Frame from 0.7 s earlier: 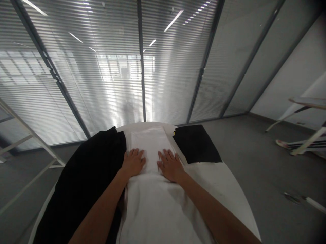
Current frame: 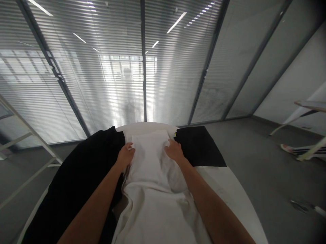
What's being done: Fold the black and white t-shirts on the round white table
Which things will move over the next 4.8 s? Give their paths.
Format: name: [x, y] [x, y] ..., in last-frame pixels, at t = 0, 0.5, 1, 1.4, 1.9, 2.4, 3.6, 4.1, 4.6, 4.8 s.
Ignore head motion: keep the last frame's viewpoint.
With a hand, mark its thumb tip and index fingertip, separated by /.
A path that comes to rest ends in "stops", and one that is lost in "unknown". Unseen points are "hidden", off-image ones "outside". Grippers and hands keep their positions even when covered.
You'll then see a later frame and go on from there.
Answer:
white t-shirt: [154, 190] [155, 188] [156, 190] [155, 192] [154, 183] [154, 183] [155, 182] [154, 188] [154, 190] [154, 191]
left hand: [133, 149]/[133, 144] [138, 142]/[134, 142] [138, 141]/[135, 138] [138, 136]/[136, 136] [137, 131]/[136, 129] [137, 134]/[135, 129] [130, 138]/[129, 134] [132, 151]/[133, 149] [139, 138]/[140, 138] [148, 143]/[145, 136]
right hand: [167, 146]/[169, 141] [166, 139]/[164, 139] unknown

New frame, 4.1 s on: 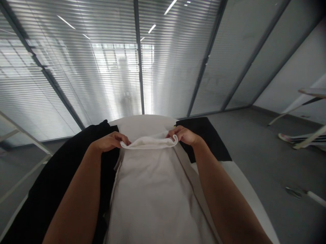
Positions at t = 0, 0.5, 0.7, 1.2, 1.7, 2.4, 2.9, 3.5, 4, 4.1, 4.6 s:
left hand: [124, 147]/[126, 146] [133, 132]/[135, 132] [144, 137]/[141, 130] [138, 139]/[135, 135] [129, 144]/[133, 139] [126, 122]/[127, 119] [126, 123]/[125, 120] [128, 125]/[125, 121] [122, 137]/[123, 136] [121, 133]/[122, 135] [142, 137]/[140, 140]
right hand: [175, 138]/[175, 140] [160, 134]/[157, 133] [152, 137]/[153, 131] [155, 139]/[157, 134] [168, 140]/[163, 137] [165, 122]/[167, 120] [166, 123]/[168, 120] [170, 126]/[170, 123] [173, 137]/[170, 135] [172, 138]/[169, 137] [152, 138]/[151, 139]

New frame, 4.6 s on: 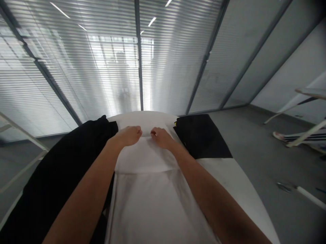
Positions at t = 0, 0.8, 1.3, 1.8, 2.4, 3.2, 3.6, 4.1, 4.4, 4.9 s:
white t-shirt: [153, 187] [155, 188] [155, 189] [155, 189] [155, 189] [155, 183] [150, 158] [149, 162] [149, 172] [150, 172]
left hand: [142, 133]/[140, 136] [131, 142]/[129, 142] [132, 140]/[129, 142] [132, 141]/[129, 142] [130, 144]/[129, 141] [130, 133]/[129, 129] [126, 121]/[123, 117] [123, 129]/[122, 126] [123, 141]/[127, 136] [132, 146]/[128, 145]
right hand: [152, 135]/[151, 136] [163, 139]/[162, 137] [164, 139]/[166, 136] [167, 138]/[166, 135] [166, 136]/[165, 135] [166, 128]/[167, 127] [168, 115]/[173, 115] [180, 129]/[180, 126] [182, 135]/[179, 136] [166, 144]/[168, 139]

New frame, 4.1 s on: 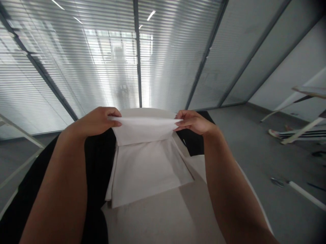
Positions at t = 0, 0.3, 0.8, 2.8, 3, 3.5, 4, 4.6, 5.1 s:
white t-shirt: [148, 157] [148, 167] [149, 168] [152, 172] [152, 170] [153, 173] [154, 183] [153, 182] [154, 179]
left hand: [121, 124]/[120, 121] [121, 137]/[125, 132] [130, 143]/[127, 142] [130, 196]/[142, 184] [132, 197]/[142, 187] [134, 202]/[144, 194] [136, 187]/[140, 177] [133, 181]/[134, 162] [129, 176]/[129, 160]
right hand: [179, 125]/[179, 122] [181, 131]/[178, 132] [165, 140]/[167, 135] unknown

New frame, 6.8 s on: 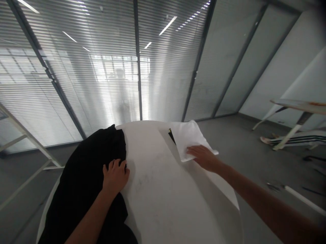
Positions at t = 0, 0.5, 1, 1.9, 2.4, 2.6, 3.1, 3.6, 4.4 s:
white t-shirt: [191, 140] [195, 139] [200, 143] stops
black t-shirt with pink lettering: [86, 182] [86, 182] [86, 182] [86, 182] [95, 193] [107, 193] [118, 196] [143, 211] [146, 203]
left hand: [126, 168]/[126, 162] [126, 168]/[126, 162] [126, 169]/[126, 162] [111, 163]/[109, 158] [121, 169]/[121, 164] [134, 172]/[139, 162] [136, 180]/[133, 171] [139, 171]/[144, 174] [146, 165]/[146, 162]
right hand: [195, 154]/[187, 149] [186, 155]/[183, 145] [175, 163]/[174, 158] [157, 165]/[155, 157] [158, 166]/[156, 158] [161, 164]/[157, 158] [150, 177]/[149, 167] [172, 156]/[166, 150] [167, 181]/[164, 179]

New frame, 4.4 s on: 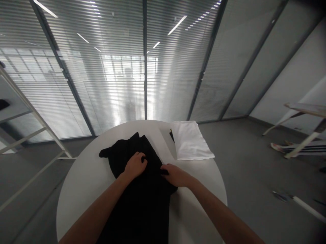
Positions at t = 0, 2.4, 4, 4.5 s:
black t-shirt with pink lettering: [143, 188] [146, 156] [151, 175] [153, 187]
left hand: [145, 159]/[146, 157] [112, 152]/[110, 147] unknown
right hand: [163, 175]/[161, 173] [193, 134]/[196, 130] [231, 183]/[227, 178] [224, 177]/[224, 173]

